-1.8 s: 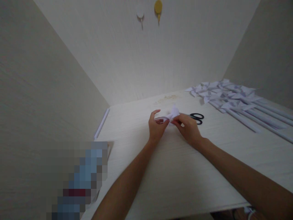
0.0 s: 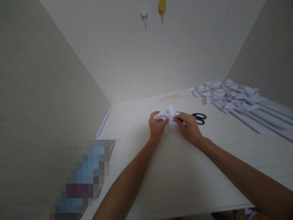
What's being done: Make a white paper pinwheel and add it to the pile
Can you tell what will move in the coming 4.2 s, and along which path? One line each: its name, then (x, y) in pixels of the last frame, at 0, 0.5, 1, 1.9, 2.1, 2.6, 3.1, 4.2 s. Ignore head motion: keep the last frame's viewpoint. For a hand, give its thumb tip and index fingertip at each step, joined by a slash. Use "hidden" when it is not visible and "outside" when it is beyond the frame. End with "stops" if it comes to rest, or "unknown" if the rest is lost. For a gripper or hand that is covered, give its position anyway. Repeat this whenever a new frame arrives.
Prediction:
left hand: (168, 120)/(160, 112) (167, 120)/(161, 112) (166, 121)/(161, 113) (165, 120)/(159, 112) (165, 120)/(159, 112) (167, 119)/(161, 108) (167, 119)/(161, 109) (169, 116)/(171, 114)

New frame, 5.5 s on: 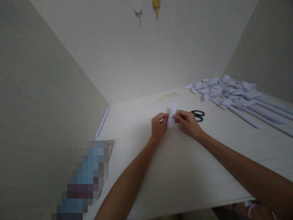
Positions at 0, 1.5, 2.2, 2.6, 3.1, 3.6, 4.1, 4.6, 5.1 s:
left hand: (168, 116)/(172, 116) (167, 118)/(170, 120) (164, 118)/(168, 120) (165, 119)/(169, 121) (165, 119)/(169, 119) (168, 120)/(171, 122) (172, 122)/(174, 127) (172, 123)/(173, 127) (171, 122)/(174, 125)
right hand: (175, 117)/(176, 121) (174, 118)/(175, 122) (175, 115)/(172, 115) (175, 116)/(173, 116) (176, 116)/(176, 115) (177, 115)/(176, 119) stops

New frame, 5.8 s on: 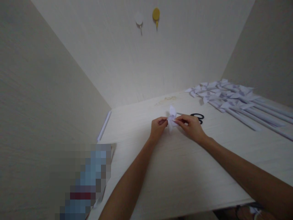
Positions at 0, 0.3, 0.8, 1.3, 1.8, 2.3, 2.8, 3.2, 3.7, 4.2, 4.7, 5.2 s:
white paper pinwheel head: (172, 119) (173, 119) (172, 121) (175, 120) stops
right hand: (175, 122)/(174, 123) (175, 122)/(175, 125) (176, 123)/(174, 126) (179, 123)/(178, 127) (180, 123)/(178, 127) (181, 124)/(181, 127) (180, 124)/(177, 127) (179, 123)/(177, 127) (180, 123)/(179, 126) (180, 123)/(178, 126) stops

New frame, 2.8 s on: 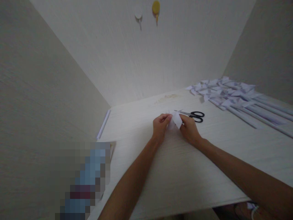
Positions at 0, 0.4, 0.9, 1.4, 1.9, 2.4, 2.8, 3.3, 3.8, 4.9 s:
left hand: (171, 117)/(173, 118) (171, 116)/(173, 117) (172, 118)/(172, 116) (172, 119)/(172, 116) (173, 119)/(173, 117) (173, 119)/(173, 117) (169, 117)/(170, 117) (174, 121)/(175, 124) (174, 122)/(175, 125) (172, 121)/(172, 125)
right hand: (179, 122)/(176, 125) (178, 121)/(177, 125) (180, 122)/(178, 125) (179, 121)/(178, 124) (179, 120)/(179, 125) (178, 120)/(177, 124) (175, 118)/(174, 118) stops

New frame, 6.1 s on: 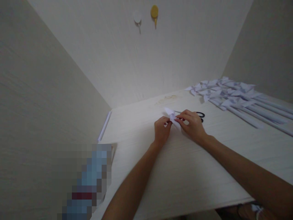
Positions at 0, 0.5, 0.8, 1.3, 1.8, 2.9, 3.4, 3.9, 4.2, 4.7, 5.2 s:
white paper pinwheel head: (173, 117) (173, 118) (175, 119) (176, 119) (174, 118) (164, 113) (158, 112) (160, 113) (170, 116) (174, 117) (183, 112)
left hand: (172, 121)/(174, 123) (171, 122)/(174, 123) (173, 123)/(175, 125) (174, 123)/(176, 126) (169, 124)/(173, 128) (165, 117)/(167, 119) (159, 114)/(160, 117) (163, 116)/(162, 117) (168, 120)/(171, 121) (173, 121)/(176, 123) (168, 117)/(171, 119)
right hand: (176, 120)/(175, 119) (177, 119)/(174, 120) (177, 122)/(177, 122) (178, 122)/(179, 122) (179, 120)/(178, 120) (187, 110)/(186, 109) (185, 112)/(184, 112) (183, 113)/(183, 113) (184, 112)/(183, 112) (177, 120)/(175, 121) (182, 113)/(182, 114)

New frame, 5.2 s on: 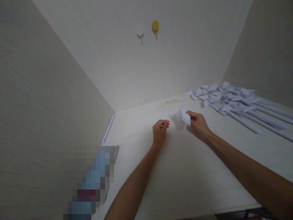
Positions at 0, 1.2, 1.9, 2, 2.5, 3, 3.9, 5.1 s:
white paper pinwheel head: (182, 117) (183, 116) (186, 114) (186, 114) (186, 115) (186, 114) (179, 119) (177, 121)
rolled white paper stick: (108, 129) (113, 126) (168, 133) (167, 136) (164, 140) (161, 141) (164, 144) (165, 147)
left hand: (168, 122)/(170, 123) (118, 120)/(119, 120) (168, 119)/(172, 118) (167, 122)/(171, 120) (169, 123)/(173, 121) (166, 120)/(170, 122) (174, 125)/(177, 120) (176, 127)/(180, 124)
right hand: (182, 119)/(181, 119) (182, 115)/(182, 113) (184, 114)/(184, 111) (184, 114)/(184, 111) (183, 115)/(184, 114) (185, 114)/(186, 112) (181, 118)/(181, 120) (179, 120)/(180, 123)

